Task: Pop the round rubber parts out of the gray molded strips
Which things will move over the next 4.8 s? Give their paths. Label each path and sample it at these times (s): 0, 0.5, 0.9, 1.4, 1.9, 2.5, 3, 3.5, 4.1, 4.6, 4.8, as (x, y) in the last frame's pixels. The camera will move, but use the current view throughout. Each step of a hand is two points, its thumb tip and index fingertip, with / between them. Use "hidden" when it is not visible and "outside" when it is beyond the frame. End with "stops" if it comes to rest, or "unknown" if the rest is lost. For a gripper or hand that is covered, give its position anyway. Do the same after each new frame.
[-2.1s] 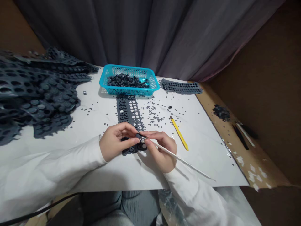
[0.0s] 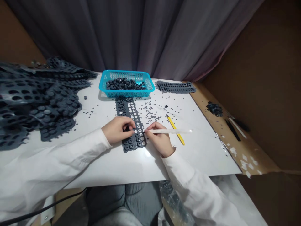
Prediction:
white craft knife: (167, 131) (162, 133) (162, 136) (162, 139) (169, 137) (161, 157) (215, 106) (242, 99) (167, 138) (165, 139) (164, 140)
round rubber part: hidden hidden hidden hidden (131, 129) (142, 131) hidden hidden hidden hidden hidden
left hand: (134, 132)/(135, 130) (135, 136)/(138, 135) (138, 136)/(138, 138) (133, 120)/(132, 120) (131, 129)/(133, 126) (138, 131)/(137, 127) (138, 138)/(138, 137) (133, 130)/(137, 130) (136, 137)/(139, 136) (136, 140)/(140, 139) (136, 140)/(141, 140)
right hand: (146, 130)/(149, 131) (143, 133)/(146, 136) (143, 134)/(146, 138) (143, 135)/(145, 139) (147, 134)/(150, 134) (146, 135)/(151, 132) (212, 102)/(222, 102) (243, 90)/(238, 94) (151, 135)/(151, 140) stops

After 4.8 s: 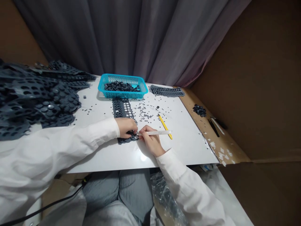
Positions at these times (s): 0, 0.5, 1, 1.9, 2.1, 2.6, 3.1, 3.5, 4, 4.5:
white craft knife: (154, 133) (154, 134) (153, 136) (156, 137) (159, 142) (189, 114) (181, 118) (173, 123) (156, 135) (153, 140)
left hand: (130, 135)/(134, 135) (130, 135)/(133, 135) (135, 133)/(132, 136) (129, 119)/(130, 122) (131, 121)/(132, 124) (136, 120)/(137, 122) (122, 75)/(119, 73) (132, 137)/(136, 134) (131, 140)/(136, 138) (131, 139)/(134, 138)
right hand: (141, 130)/(141, 135) (141, 131)/(140, 136) (140, 132)/(140, 138) (144, 129)/(141, 129) (147, 126)/(145, 125) (183, 108)/(190, 108) unknown

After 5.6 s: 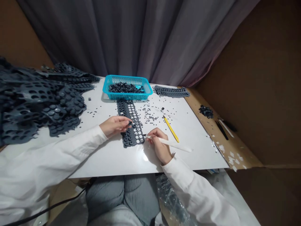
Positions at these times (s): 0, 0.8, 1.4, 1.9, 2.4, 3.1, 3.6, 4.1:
gray molded rubber strip: (130, 121) (130, 121) (130, 121) (129, 122) (130, 122) (128, 128) (132, 133) (133, 137)
white craft knife: (168, 143) (149, 142) (161, 133) (216, 112) (203, 98) (147, 156) (148, 125) (149, 104)
round rubber part: (130, 124) (132, 127) (139, 123) hidden hidden hidden hidden hidden
left hand: (130, 122)/(130, 122) (130, 120)/(133, 129) (132, 127)/(137, 131) (129, 145)/(134, 134) (122, 134)/(123, 125) (129, 156)/(129, 158) (127, 114)/(128, 112) (130, 109)/(132, 107)
right hand: (151, 135)/(148, 137) (130, 131)/(142, 128) (143, 123)/(151, 119) (214, 110)/(218, 109) (192, 90)/(189, 89) (141, 151)/(141, 153) (147, 125)/(142, 126) (141, 101)/(137, 106)

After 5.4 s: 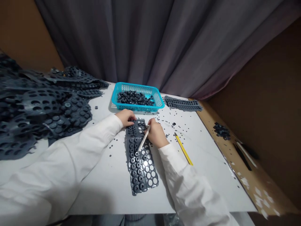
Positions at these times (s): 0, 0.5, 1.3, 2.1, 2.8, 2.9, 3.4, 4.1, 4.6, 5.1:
white craft knife: (144, 137) (156, 117) (152, 118) (155, 119) (160, 121) (161, 121) (158, 119) (155, 118) stops
left hand: (133, 123)/(136, 121) (133, 121)/(136, 120) (135, 122)/(136, 121) (134, 120)/(135, 117) (138, 140)/(134, 137) (144, 178)/(141, 178) (141, 157)/(139, 153) (133, 121)/(137, 121) (136, 121)/(135, 123) (137, 117)/(136, 118)
right hand: (148, 129)/(147, 124) (145, 116)/(144, 118) (141, 119)/(142, 121) (143, 116)/(142, 118) (147, 114)/(146, 116) (147, 114)/(146, 116) (146, 114)/(146, 119) (144, 115)/(143, 122) stops

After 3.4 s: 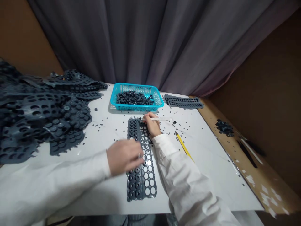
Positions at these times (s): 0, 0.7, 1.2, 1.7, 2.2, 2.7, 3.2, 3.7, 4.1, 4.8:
small bunch of round rubber parts: hidden hidden hidden hidden (131, 112) hidden hidden hidden hidden (130, 119)
left hand: (141, 157)/(139, 153) (133, 121)/(137, 121) (135, 121)/(135, 123) (136, 117)/(136, 118) (131, 112)/(132, 113) (131, 116)/(131, 118) (133, 124)/(136, 123) (136, 123)/(136, 124) (134, 116)/(133, 114) (136, 114)/(133, 116)
right hand: (145, 114)/(145, 119) (143, 115)/(143, 122) (143, 115)/(143, 122) (143, 116)/(143, 122) (145, 114)/(144, 121) (142, 120)/(146, 121) (141, 122)/(145, 124) (141, 121)/(145, 124) (143, 120)/(147, 123) (141, 122)/(146, 124)

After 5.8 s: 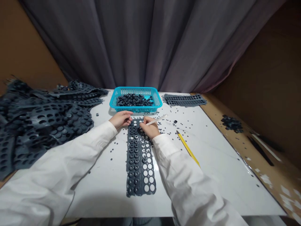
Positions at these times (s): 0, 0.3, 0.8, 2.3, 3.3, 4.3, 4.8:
white craft knife: (155, 121) (154, 121) (154, 121) (153, 122) (153, 123) (159, 125) (163, 126)
small bunch of round rubber parts: (127, 120) hidden hidden hidden hidden (126, 108) hidden
left hand: (132, 116)/(133, 115) (133, 122)/(137, 122) (134, 127)/(136, 128) (137, 134)/(136, 129) (137, 131)/(136, 132) (132, 103)/(133, 103) (140, 88)/(141, 86)

